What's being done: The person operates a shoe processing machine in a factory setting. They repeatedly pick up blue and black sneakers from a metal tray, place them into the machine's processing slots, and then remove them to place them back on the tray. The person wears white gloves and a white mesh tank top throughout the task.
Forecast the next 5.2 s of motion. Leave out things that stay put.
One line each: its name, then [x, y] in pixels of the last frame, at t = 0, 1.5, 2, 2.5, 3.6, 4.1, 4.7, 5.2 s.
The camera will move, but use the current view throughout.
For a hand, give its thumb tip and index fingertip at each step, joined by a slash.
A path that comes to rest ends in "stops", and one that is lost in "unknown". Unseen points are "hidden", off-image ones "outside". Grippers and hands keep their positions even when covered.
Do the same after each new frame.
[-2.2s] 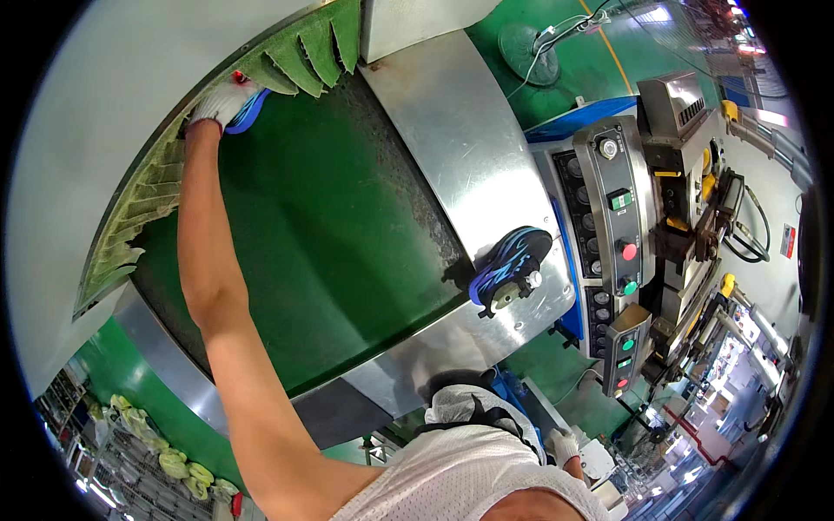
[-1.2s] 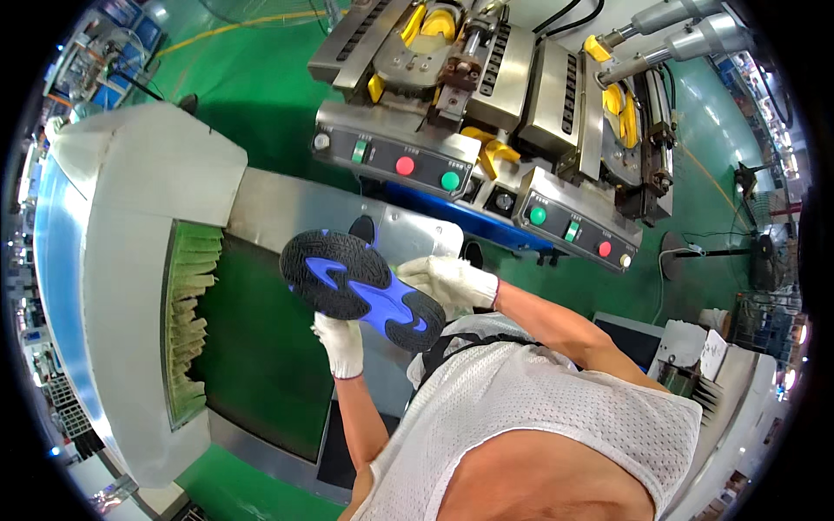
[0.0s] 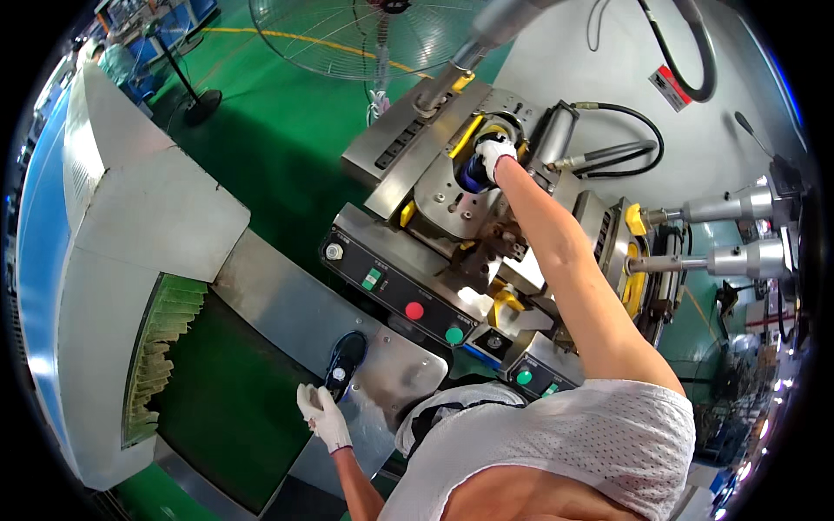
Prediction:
blue and black sneaker: hidden hidden hidden hidden [208, 362] [268, 409] [511, 411] [578, 389]
left hand: [321, 392]/[302, 387] [344, 384]/[317, 373] [365, 436]/[346, 431] [310, 410]/[308, 407] [210, 363]/[196, 362] [274, 407]/[254, 412] [505, 427]/[520, 402] [610, 385]/[630, 360]
right hand: [469, 146]/[474, 141] [439, 351]/[438, 313] [474, 401]/[474, 383] [501, 412]/[507, 403] [473, 421]/[484, 408] [455, 423]/[460, 403] [504, 433]/[522, 379] [591, 400]/[581, 390]

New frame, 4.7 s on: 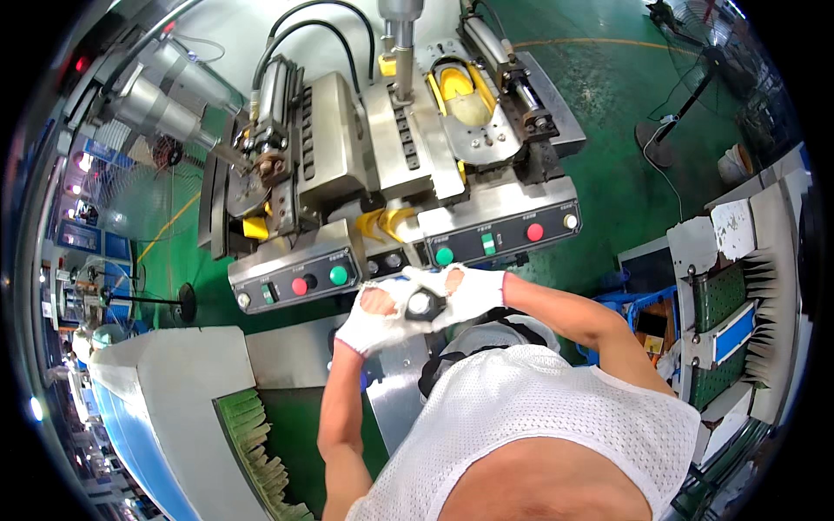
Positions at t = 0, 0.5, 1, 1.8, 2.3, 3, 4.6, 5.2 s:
blue and black sneaker: [420, 305] [502, 215] [462, 87] [458, 87] [450, 86] [450, 86] [450, 86] hidden
left hand: [428, 324]/[422, 291] [480, 202]/[468, 161] [412, 344]/[396, 336] [413, 377]/[399, 377] [350, 381]/[330, 384] [363, 371]/[337, 373] stops
right hand: [435, 329]/[410, 271] [519, 227]/[509, 226] [460, 99]/[472, 88] [456, 99]/[465, 79] [438, 288]/[426, 256] [519, 316]/[528, 312] [506, 328]/[514, 324] [509, 327]/[514, 325]

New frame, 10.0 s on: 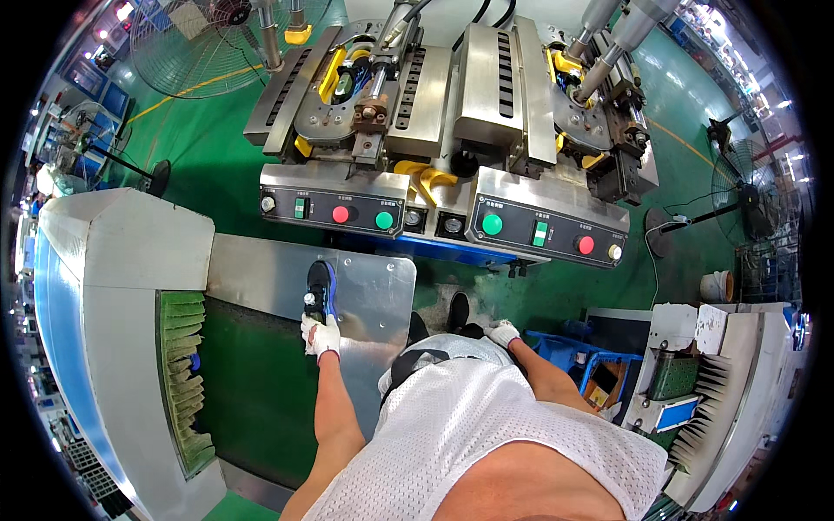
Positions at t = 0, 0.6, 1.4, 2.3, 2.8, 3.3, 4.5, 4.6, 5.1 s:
blue and black sneaker: [351, 81] [351, 81] [351, 81] [351, 81] [351, 81] [351, 81] [359, 58] [357, 60] [272, 207]
blue and black sneaker: [195, 361] [195, 361] [195, 361] [188, 350] [220, 350] [315, 358] [501, 105] [491, 125] [329, 62]
left hand: [330, 317]/[303, 315] [331, 311]/[312, 307] [324, 327]/[312, 322] [186, 336]/[182, 341] [229, 356]/[212, 351] [311, 369]/[300, 353] [365, 71]/[348, 60] [355, 57]/[333, 50] [271, 225]/[245, 219]
right hand: [483, 328]/[488, 330] [489, 325]/[495, 324] [516, 300]/[516, 297] [556, 362]/[559, 366] [561, 346]/[565, 345] [372, 319]/[370, 323] [535, 129]/[498, 120] [517, 149]/[507, 138] [341, 52]/[346, 49]

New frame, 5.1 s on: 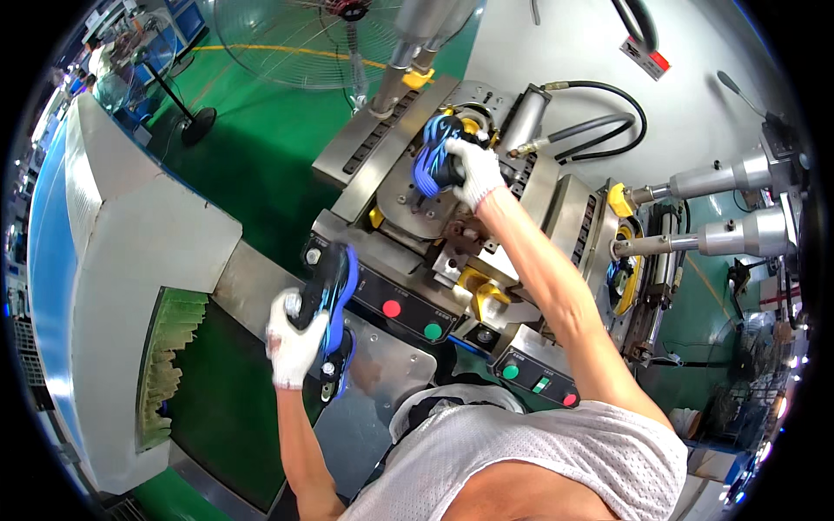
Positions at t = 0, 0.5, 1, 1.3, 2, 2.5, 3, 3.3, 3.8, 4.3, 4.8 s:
blue and black sneaker: [328, 294] [303, 434] [309, 340] [310, 339] [306, 353] stops
blue and black sneaker: [620, 276] [620, 276] [620, 276] [620, 276] [620, 276] [620, 276] [620, 276] [620, 276] [620, 276] [620, 276] [600, 278]
blue and black sneaker: [440, 154] [460, 156] [463, 147] [463, 147] hidden hidden hidden hidden hidden hidden hidden
blue and black sneaker: hidden hidden [162, 399] [162, 399] [162, 399] [162, 399] [166, 392] [183, 409] [314, 435] [541, 443] [615, 449]
left hand: [326, 319]/[298, 297] [302, 439]/[282, 437] [319, 356]/[299, 345] [315, 355]/[289, 339] [329, 434]/[319, 430] [202, 400]/[189, 397] [165, 388]/[163, 390] [190, 414]/[186, 413] [336, 445]/[331, 439] [569, 397]/[585, 370] [606, 281]/[599, 258]
right hand: [455, 146]/[460, 143] [460, 146]/[462, 146] [440, 356]/[449, 314] [448, 348]/[442, 323] [453, 400]/[456, 378] [496, 440]/[510, 428] [474, 428]/[483, 416] [423, 425]/[432, 406] [351, 447]/[341, 421] [529, 458]/[534, 431] [597, 472]/[598, 446]

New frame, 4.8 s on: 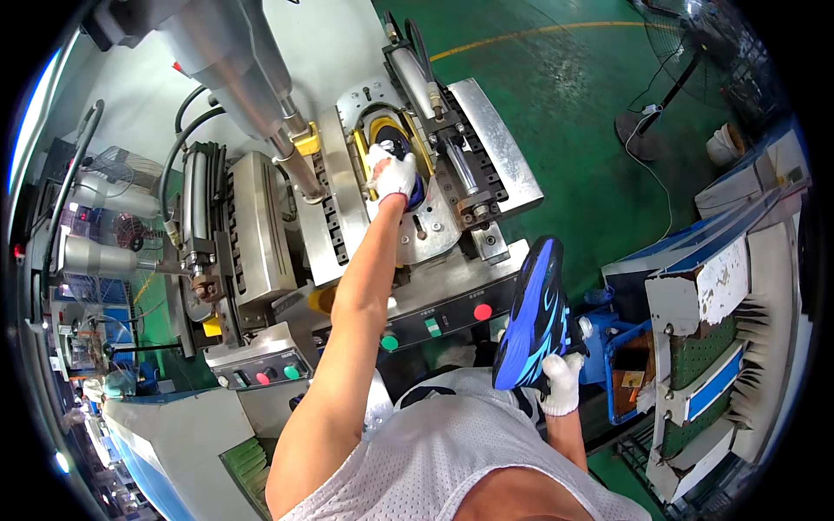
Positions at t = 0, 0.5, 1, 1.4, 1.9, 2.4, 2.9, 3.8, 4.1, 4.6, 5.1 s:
blue and black sneaker: [397, 163] [370, 200] [366, 446] [361, 477] [291, 411] stops
blue and black sneaker: [537, 315] [462, 221] [418, 136] [374, 186] hidden hidden hidden hidden hidden hidden hidden
blue and black sneaker: hidden hidden hidden hidden [269, 474] [269, 474] [285, 473] [314, 463] [296, 440] [336, 353] [332, 387]
left hand: [408, 156]/[379, 152] [361, 218]/[334, 200] [368, 452]/[351, 450] [361, 481]/[349, 486] [303, 412]/[292, 411] [269, 468]/[269, 471] [282, 472]/[283, 474] [296, 476]/[296, 458] [265, 450]/[274, 417] [311, 389]/[296, 380] [338, 417]/[324, 414]
right hand: [543, 357]/[535, 316] [478, 244]/[480, 231] [398, 147]/[420, 140] [360, 218]/[371, 174] [395, 357]/[364, 330] [321, 410]/[306, 393] [322, 408]/[308, 396] [323, 443]/[324, 441] [329, 436]/[324, 427] [360, 375]/[357, 367] [347, 411]/[342, 391]

